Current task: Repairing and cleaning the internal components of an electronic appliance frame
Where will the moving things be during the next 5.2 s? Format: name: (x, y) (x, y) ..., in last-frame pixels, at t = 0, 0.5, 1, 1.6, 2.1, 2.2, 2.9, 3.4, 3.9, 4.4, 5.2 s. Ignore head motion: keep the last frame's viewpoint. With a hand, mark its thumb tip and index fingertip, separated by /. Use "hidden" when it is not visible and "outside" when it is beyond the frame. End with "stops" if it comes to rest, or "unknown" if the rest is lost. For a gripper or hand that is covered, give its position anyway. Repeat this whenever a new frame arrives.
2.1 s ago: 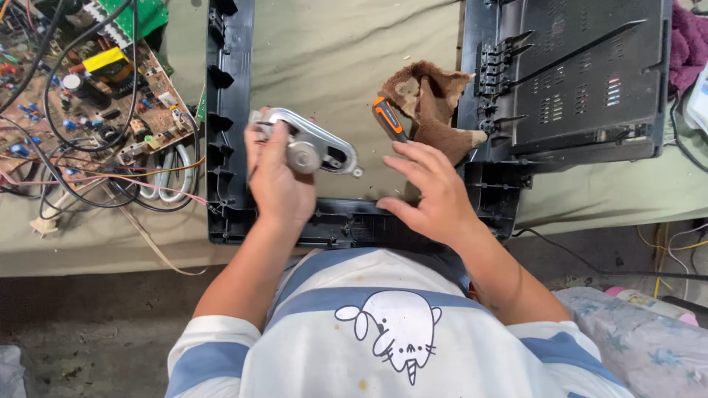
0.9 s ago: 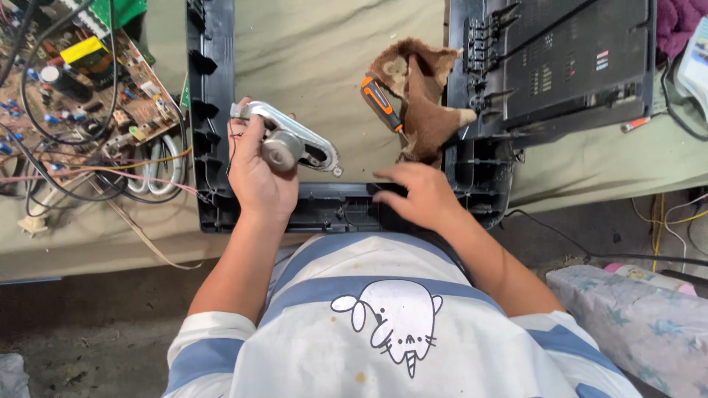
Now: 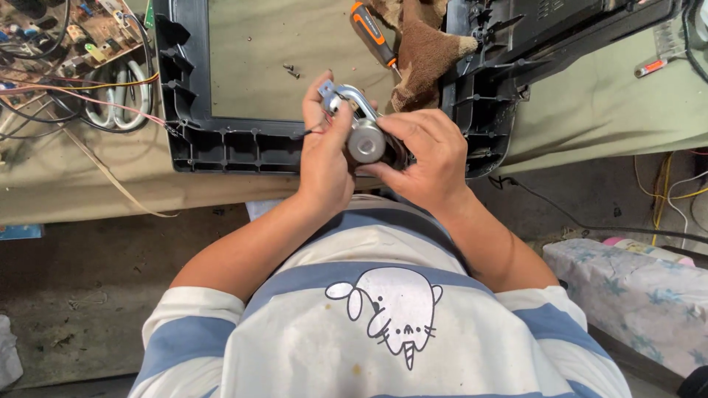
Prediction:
silver oval speaker: (365, 137) (404, 136) (373, 163) stops
left hand: (342, 104)/(328, 76) (307, 145)/(297, 109) (320, 168)/(306, 151) (324, 160)/(316, 151) (328, 158)/(323, 155) (328, 158)/(324, 155) (326, 157)/(322, 149) (327, 156)/(321, 151) (322, 156)/(324, 153) (295, 126)/(292, 121) (292, 78)/(285, 80)
right hand: (357, 161)/(381, 119) (409, 148)/(418, 109) (382, 170)/(373, 142) (376, 166)/(368, 136) (375, 166)/(368, 137) (383, 162)/(381, 132) (427, 154)/(425, 152) (423, 154)/(419, 151) (424, 155)/(419, 154) (426, 152)/(424, 146) (431, 110)/(431, 108)

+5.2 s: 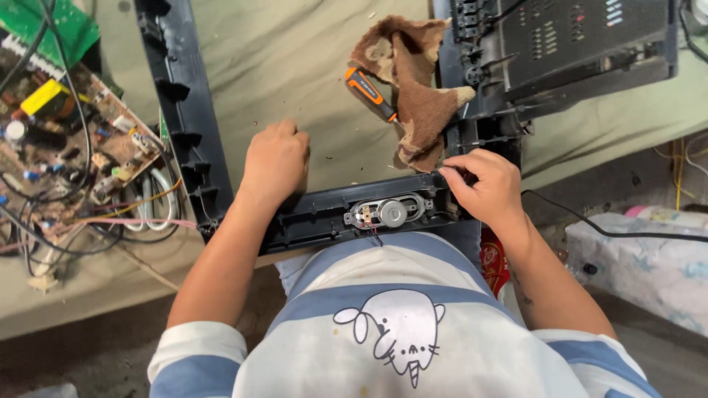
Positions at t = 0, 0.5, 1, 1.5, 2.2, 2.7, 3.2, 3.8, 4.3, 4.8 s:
small dark screw: (305, 141) (309, 140) (430, 213) (447, 205) (431, 206) hidden hidden hidden hidden hidden
left hand: (302, 150)/(296, 153) (309, 149)/(313, 135) (421, 214)/(426, 166) (430, 213)/(439, 177) (406, 225)/(405, 200) stops
right hand: (442, 165)/(443, 163) (451, 157)/(448, 160) (432, 211)/(434, 199) (451, 202)/(448, 200) (438, 203)/(432, 202) (432, 203)/(430, 203) (431, 204)/(434, 206) (429, 211)/(439, 211) (431, 209)/(435, 210) (427, 216)/(437, 206)

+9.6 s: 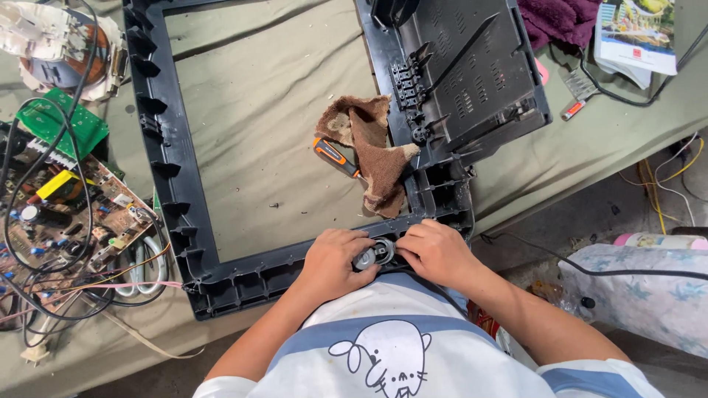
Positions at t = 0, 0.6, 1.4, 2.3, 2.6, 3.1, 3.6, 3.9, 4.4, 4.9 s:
orange and black screwdriver: (337, 157) (337, 157) (337, 157) (337, 157) (337, 157) (330, 155) (484, 215) (457, 236) (442, 236) (439, 232)
left hand: (376, 266)/(375, 243) (376, 268)/(374, 242) (376, 268)/(375, 242) (377, 268)/(375, 243) (376, 267)/(374, 243) (375, 268)/(374, 244) (375, 265)/(379, 247) (390, 258)/(391, 246) stops
right hand: (397, 246)/(401, 248) (398, 245)/(401, 250) (396, 246)/(402, 245) (398, 247)/(399, 250) (398, 239)/(400, 240) (318, 162)/(316, 134) (474, 218)/(487, 203) (474, 249)/(450, 236) (451, 247)/(430, 238) (447, 239)/(427, 232)

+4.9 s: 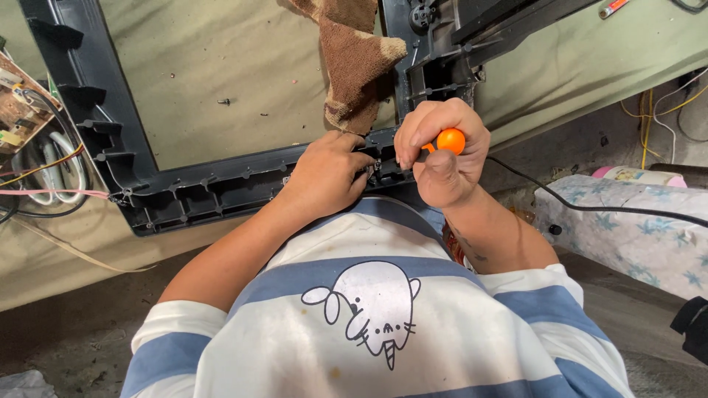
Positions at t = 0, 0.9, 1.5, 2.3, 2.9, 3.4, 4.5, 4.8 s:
orange and black screwdriver: (433, 147) (432, 160) (436, 161) (434, 159) (416, 158) (401, 176) (410, 164) (406, 167)
right hand: (443, 157)/(416, 146) (419, 163)/(412, 177) (424, 159)/(416, 178) (421, 145)/(410, 163) (407, 161)/(395, 164) (398, 187)/(370, 172) (430, 168)/(390, 146) (382, 177)/(382, 162)

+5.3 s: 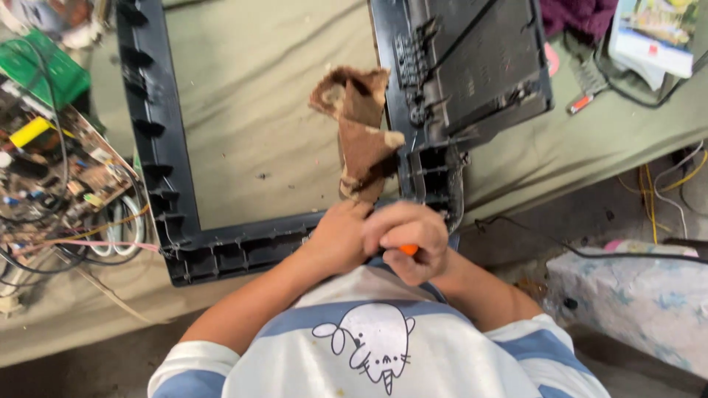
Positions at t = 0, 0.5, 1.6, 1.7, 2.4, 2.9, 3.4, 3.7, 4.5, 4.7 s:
silver oval speaker: (336, 235) (330, 236) (329, 238) (330, 240) (331, 236) (331, 235) (331, 235) (330, 237) (343, 244) (351, 238)
orange and black screwdriver: (404, 250) (410, 265) hidden hidden hidden hidden (419, 262) (417, 258) (413, 248) (411, 244)
left hand: (374, 238)/(373, 221) (389, 230)/(386, 227) (392, 239)/(382, 242) (396, 239)/(387, 243) (406, 271)/(388, 246) (382, 235)/(374, 239) (390, 233)/(383, 236) (388, 240)/(379, 240) (398, 249)/(389, 242) (388, 241)/(377, 232)
right hand: (385, 260)/(376, 247) (395, 279)/(401, 276) (417, 254)/(394, 259) (419, 258)/(396, 265) (369, 277)/(361, 295) (403, 234)/(380, 237) (395, 297)/(375, 303) (370, 273)/(356, 284) (401, 224)/(381, 223) (384, 263)/(357, 246)

